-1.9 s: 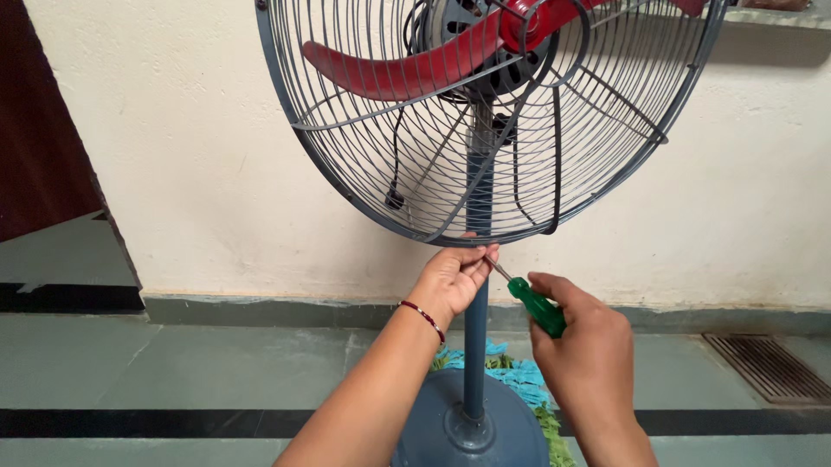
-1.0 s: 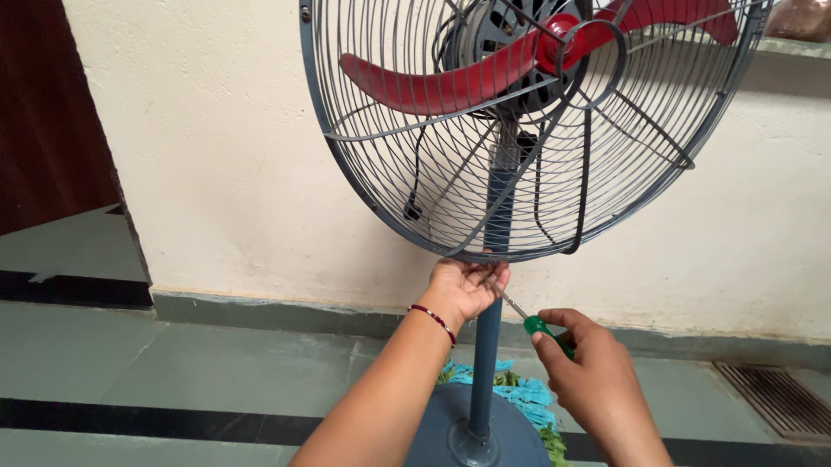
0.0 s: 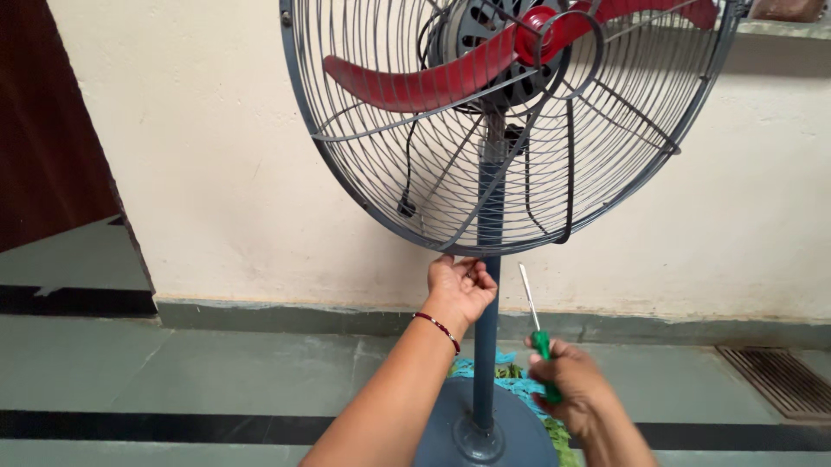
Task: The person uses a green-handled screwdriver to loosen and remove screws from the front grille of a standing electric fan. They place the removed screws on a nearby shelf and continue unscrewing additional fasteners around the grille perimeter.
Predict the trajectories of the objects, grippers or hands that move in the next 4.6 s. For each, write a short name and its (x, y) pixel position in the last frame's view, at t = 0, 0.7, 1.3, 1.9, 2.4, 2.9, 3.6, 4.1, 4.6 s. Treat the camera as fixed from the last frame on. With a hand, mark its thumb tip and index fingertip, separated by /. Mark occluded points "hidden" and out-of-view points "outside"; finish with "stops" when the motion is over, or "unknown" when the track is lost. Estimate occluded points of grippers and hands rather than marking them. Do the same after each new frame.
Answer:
green-handled screwdriver: (539, 339) (524, 284) (518, 268) (514, 259) (516, 271) (525, 302) (642, 286) outside hidden
small dark metal screw: hidden hidden hidden hidden hidden hidden (552, 329) (807, 104) hidden
left hand: (450, 251)/(473, 258) (455, 246)/(474, 244) (450, 245)/(478, 241) (448, 248)/(475, 245) (451, 249)/(473, 247) (463, 316)/(472, 306) (547, 311)/(564, 296) (804, 66)/(811, 59) unknown
right hand: (527, 358)/(528, 346) (486, 265)/(490, 265) (478, 249)/(491, 251) (479, 249)/(482, 253) (479, 268)/(484, 267) (490, 316)/(497, 310) (607, 288)/(605, 287) outside unknown

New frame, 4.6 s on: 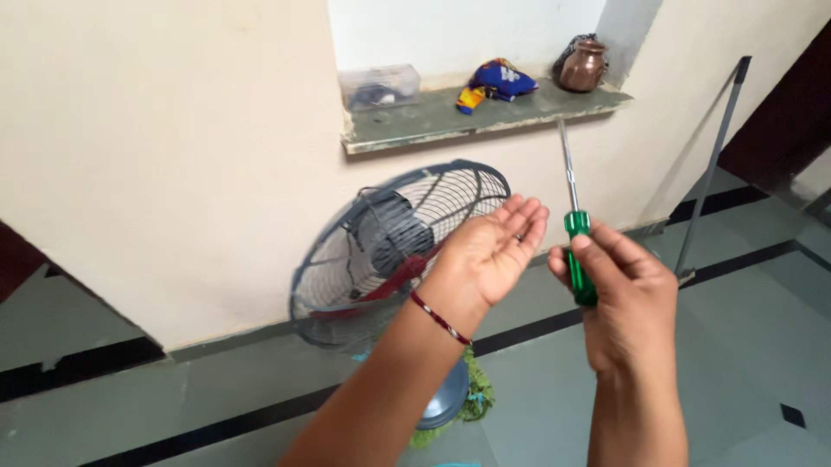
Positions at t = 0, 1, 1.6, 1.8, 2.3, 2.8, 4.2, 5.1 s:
green-handled screwdriver: (576, 221) (347, 43) (366, 59) (371, 83) (379, 98) (385, 113) (382, 92) (441, 98)
left hand: (511, 219)/(522, 200) (310, 105)/(325, 95) (331, 103)/(340, 102) (356, 127)/(366, 125) (362, 127)/(368, 130) (365, 124)/(371, 122) (369, 128)/(367, 115) (363, 145)/(350, 135)
right hand: (582, 242)/(580, 224) (362, 47)/(357, 49) (372, 58)/(369, 67) (374, 80)/(374, 88) (381, 96)/(382, 102) (386, 111)/(385, 116) (385, 89)/(389, 95) (455, 94)/(449, 102)

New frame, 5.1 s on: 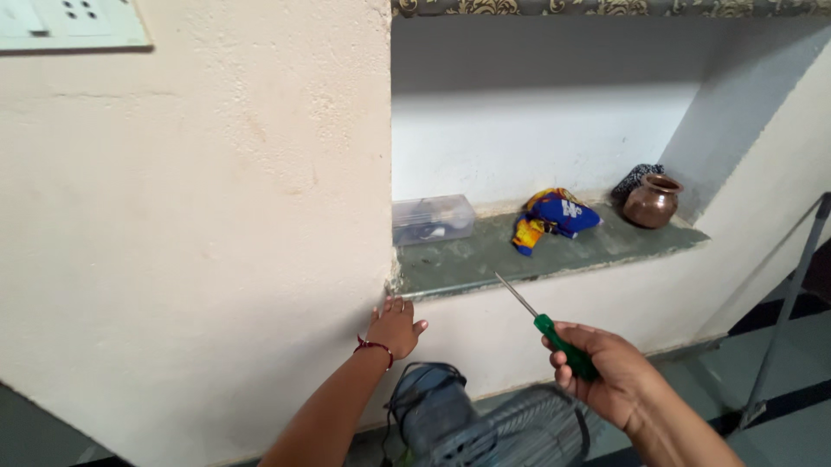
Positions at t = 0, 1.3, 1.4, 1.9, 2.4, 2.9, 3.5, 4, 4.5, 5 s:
green-handled screwdriver: (544, 324) (528, 276) (547, 285) (637, 348) (741, 390) (799, 459) outside outside outside outside
left hand: (425, 322)/(408, 300) (454, 306)/(421, 279) (467, 313)/(433, 290) (515, 413)/(490, 390) (548, 462)/(539, 435) (696, 435)/(673, 427) outside outside outside outside
right hand: (565, 326)/(554, 330) (544, 279)/(533, 269) (567, 289)/(552, 278) (665, 323)/(650, 316) (780, 385)/(757, 360) (796, 457)/(787, 446) outside outside outside outside

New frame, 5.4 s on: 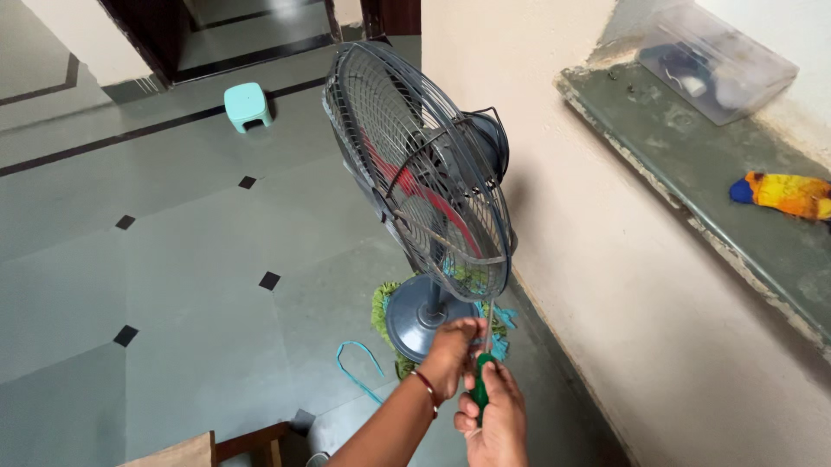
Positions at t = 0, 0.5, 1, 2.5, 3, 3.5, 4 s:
green-handled screwdriver: (484, 361) (483, 354) (484, 340) stops
left hand: (474, 318)/(486, 323) (517, 271)/(523, 266) (546, 268)/(544, 268) (528, 280)/(541, 275) (530, 277)/(540, 276) (535, 277)/(546, 274) (542, 276)/(548, 274)
right hand: (491, 366)/(482, 362) (491, 355)/(477, 350) (495, 342)/(480, 332) stops

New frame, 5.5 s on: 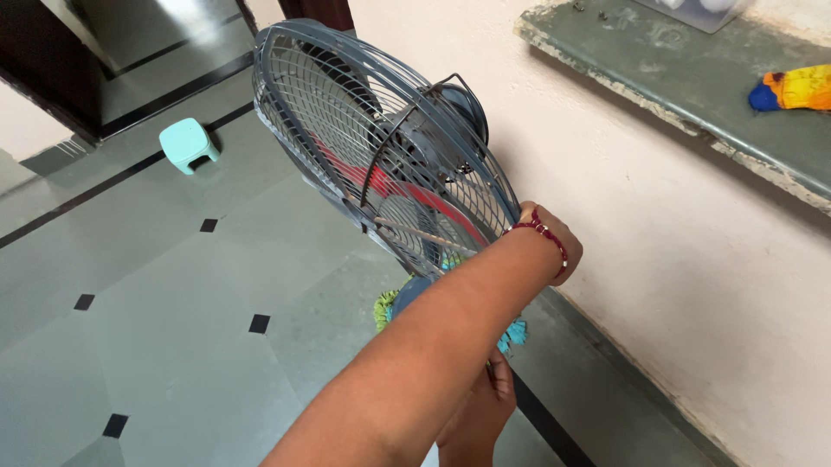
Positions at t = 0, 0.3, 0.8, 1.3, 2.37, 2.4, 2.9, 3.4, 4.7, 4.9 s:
green-handled screwdriver: hidden hidden (471, 376) (471, 343) (461, 326) (461, 326) (454, 332) (454, 338) (463, 340) (451, 333)
left hand: (537, 268)/(543, 266) (538, 270)/(546, 267) (538, 324)/(552, 315) (447, 364)/(458, 368) (437, 348)/(442, 335) (437, 348)/(441, 334) (428, 356)/(436, 336) (423, 381)/(433, 342) (449, 339)/(459, 369) (446, 360)/(427, 331)
right hand: (473, 349)/(472, 339) (466, 349)/(458, 335) (483, 349)/(486, 338) (465, 341)/(468, 333) (519, 278)/(524, 271) (520, 278)/(524, 271) (519, 283)/(522, 277) stops

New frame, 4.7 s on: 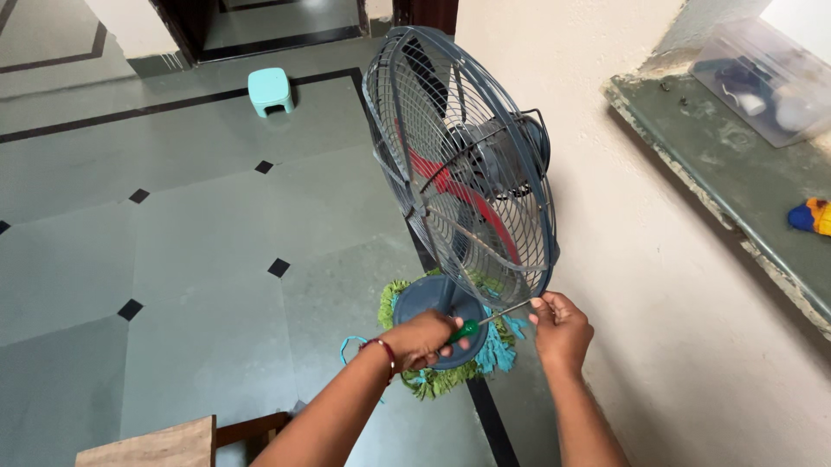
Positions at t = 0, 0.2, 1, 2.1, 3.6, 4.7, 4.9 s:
left hand: (463, 320)/(463, 347) (460, 333)/(451, 305) (463, 349)/(457, 341) (448, 336)/(463, 321) (462, 323)/(457, 341) (477, 332)/(461, 329) (468, 321)/(460, 334)

